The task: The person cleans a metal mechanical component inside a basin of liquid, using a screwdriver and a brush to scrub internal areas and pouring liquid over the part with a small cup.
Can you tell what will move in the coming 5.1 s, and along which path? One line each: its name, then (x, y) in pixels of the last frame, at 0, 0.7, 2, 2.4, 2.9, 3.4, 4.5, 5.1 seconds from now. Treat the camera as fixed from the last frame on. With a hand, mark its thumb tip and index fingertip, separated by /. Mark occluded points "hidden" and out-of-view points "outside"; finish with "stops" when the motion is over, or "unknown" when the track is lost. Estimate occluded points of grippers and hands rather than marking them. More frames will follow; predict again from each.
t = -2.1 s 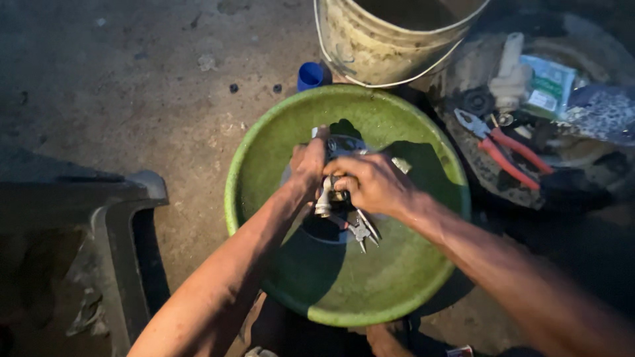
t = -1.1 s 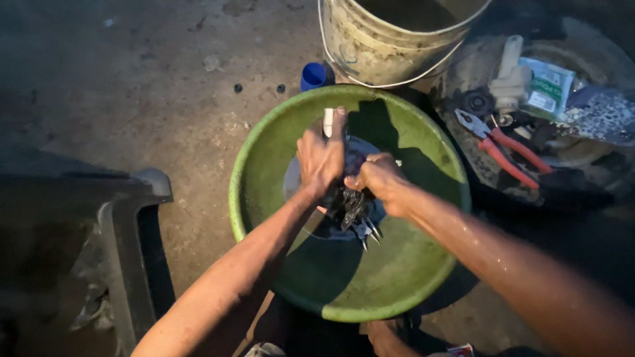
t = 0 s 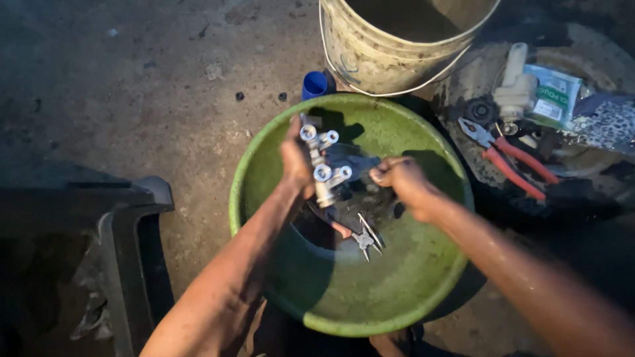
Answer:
silver metal brake master cylinder: (320, 166) (323, 174) (319, 175) (324, 175) (322, 179) (325, 174) (329, 187) (327, 170)
dark wet scrubbing rag: (393, 201) (382, 192) (382, 192) hidden hidden hidden hidden hidden
small reddish-brown piece of sandpaper: hidden hidden (362, 170) (335, 180) hidden hidden hidden hidden
left hand: (296, 115)/(321, 124) (317, 129)/(334, 145) (307, 139)/(327, 153) (315, 141)/(327, 144) (322, 144)/(324, 150) (328, 147)/(326, 159) (332, 141)/(328, 157) (339, 148)/(336, 164)
right hand: (372, 176)/(372, 180) (504, 146)/(520, 136) (365, 180)/(370, 168) (344, 186)/(338, 177) (337, 193)/(338, 188) (347, 189)/(349, 187) (342, 196)/(343, 195) (338, 189)/(343, 189)

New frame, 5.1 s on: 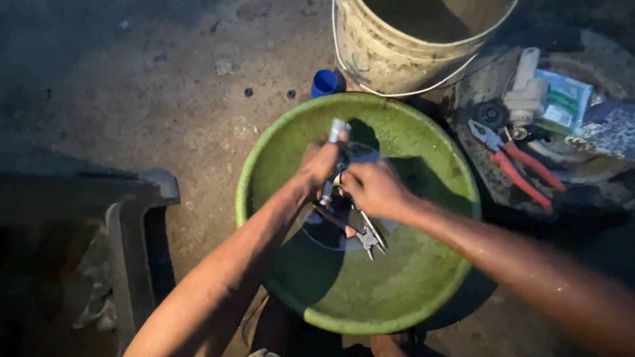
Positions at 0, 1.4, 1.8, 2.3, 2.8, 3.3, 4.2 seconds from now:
silver metal brake master cylinder: (333, 166) (332, 146) (336, 142) (332, 148) (331, 174) (335, 178) (336, 170)
left hand: (346, 144)/(342, 160) (339, 132)/(332, 135) (342, 128)/(339, 133) (342, 129)/(335, 130) (335, 136)/(338, 151) (350, 159)/(354, 169) (350, 148)/(357, 163)
right hand: (345, 184)/(350, 184) (340, 175)/(340, 188) (337, 171)/(340, 185) (344, 180)/(349, 183) (352, 175)/(349, 172) (349, 194)/(353, 187) (348, 179)/(351, 180)

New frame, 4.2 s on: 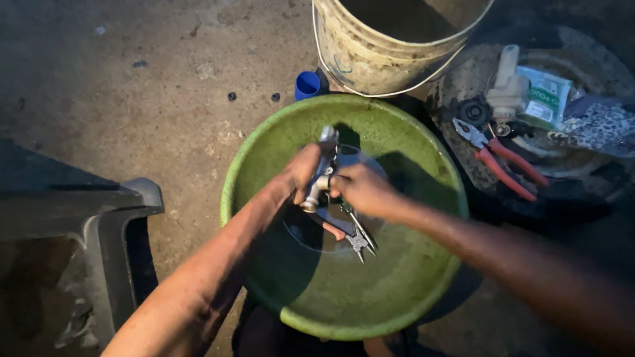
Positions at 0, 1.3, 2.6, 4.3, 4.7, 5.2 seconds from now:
silver metal brake master cylinder: (321, 173) (316, 176) (321, 188) (312, 146) (314, 154) (314, 171)
small reddish-brown piece of sandpaper: hidden (350, 154) (334, 157) hidden hidden hidden
left hand: (335, 150)/(343, 164) (307, 127)/(330, 153) (331, 147)/(341, 152) (330, 119)/(316, 146) (314, 124)/(308, 139) (317, 126)/(315, 143)
right hand: (333, 182)/(336, 182) (354, 155)/(359, 155) (343, 162)/(344, 150) (337, 138)/(337, 153) (332, 142)/(332, 144) (334, 145)/(337, 153)

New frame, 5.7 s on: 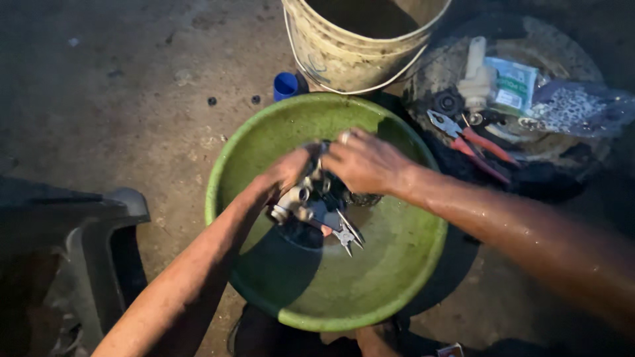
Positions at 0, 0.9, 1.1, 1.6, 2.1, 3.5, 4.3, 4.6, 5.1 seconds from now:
silver metal brake master cylinder: (301, 188) (301, 190) (306, 187) (306, 183) (303, 186) (300, 197) (309, 175) (301, 162) (301, 151)
left hand: (315, 143)/(320, 160) (317, 136)/(318, 161) (323, 147)/(320, 169) (322, 140)/(321, 155) (320, 129)/(309, 151) (321, 137)/(313, 156) (311, 120)/(309, 147) (312, 130)/(307, 143) (311, 121)/(305, 123)
right hand: (333, 161)/(334, 160) (330, 153)/(337, 154) (329, 166)/(330, 163) (329, 163)/(331, 157) (336, 162)/(328, 160) (337, 170)/(337, 171) (326, 133)/(329, 146) (322, 139)/(327, 145) (321, 138)/(328, 145)

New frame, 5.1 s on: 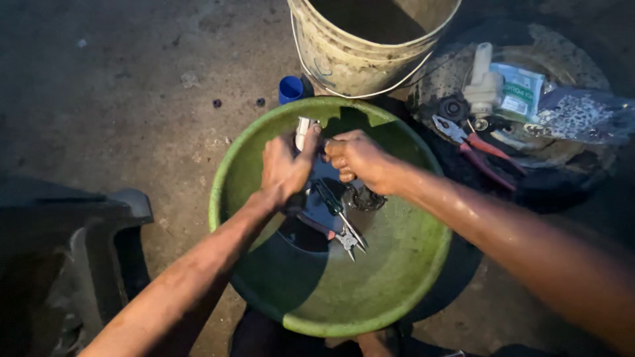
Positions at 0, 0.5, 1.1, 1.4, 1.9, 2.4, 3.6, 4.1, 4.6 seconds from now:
silver metal brake master cylinder: (304, 161) (299, 177) (299, 193) (302, 188) (301, 197) (305, 186) (298, 183) (298, 176) (299, 172)
small reddish-brown piece of sandpaper: hidden hidden hidden (323, 155) (337, 165) (314, 182) (314, 186) (315, 188) hidden
left hand: (313, 132)/(307, 133) (308, 127)/(299, 153) (323, 163)/(321, 143) (299, 144)/(313, 163) (298, 146)/(313, 173) (292, 143)/(315, 159) (293, 140)/(282, 161) (293, 130)/(289, 152) (298, 122)/(292, 142)
right hand: (323, 147)/(330, 154) (322, 142)/(328, 157) (331, 170)/(330, 167) (328, 152)/(335, 168) (342, 166)/(343, 162) (317, 182)/(317, 178) (316, 194)/(307, 175) (312, 189)/(315, 179) (312, 185)/(317, 183)

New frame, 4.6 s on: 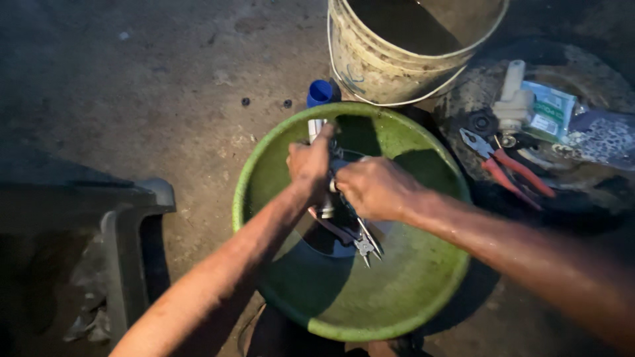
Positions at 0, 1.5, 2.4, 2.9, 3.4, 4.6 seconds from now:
silver metal brake master cylinder: (324, 171) (322, 165) (323, 164) (316, 153) (321, 155) (325, 165)
left hand: (329, 121)/(320, 141) (323, 116)/(301, 140) (330, 116)/(313, 138) (323, 108)/(323, 137) (325, 110)/(319, 133) (334, 129)/(307, 153)
right hand: (340, 184)/(345, 182) (336, 178)/(344, 171) (349, 189)/(354, 167) (342, 175)/(352, 175) (352, 186)/(353, 178) (340, 189)/(347, 186)

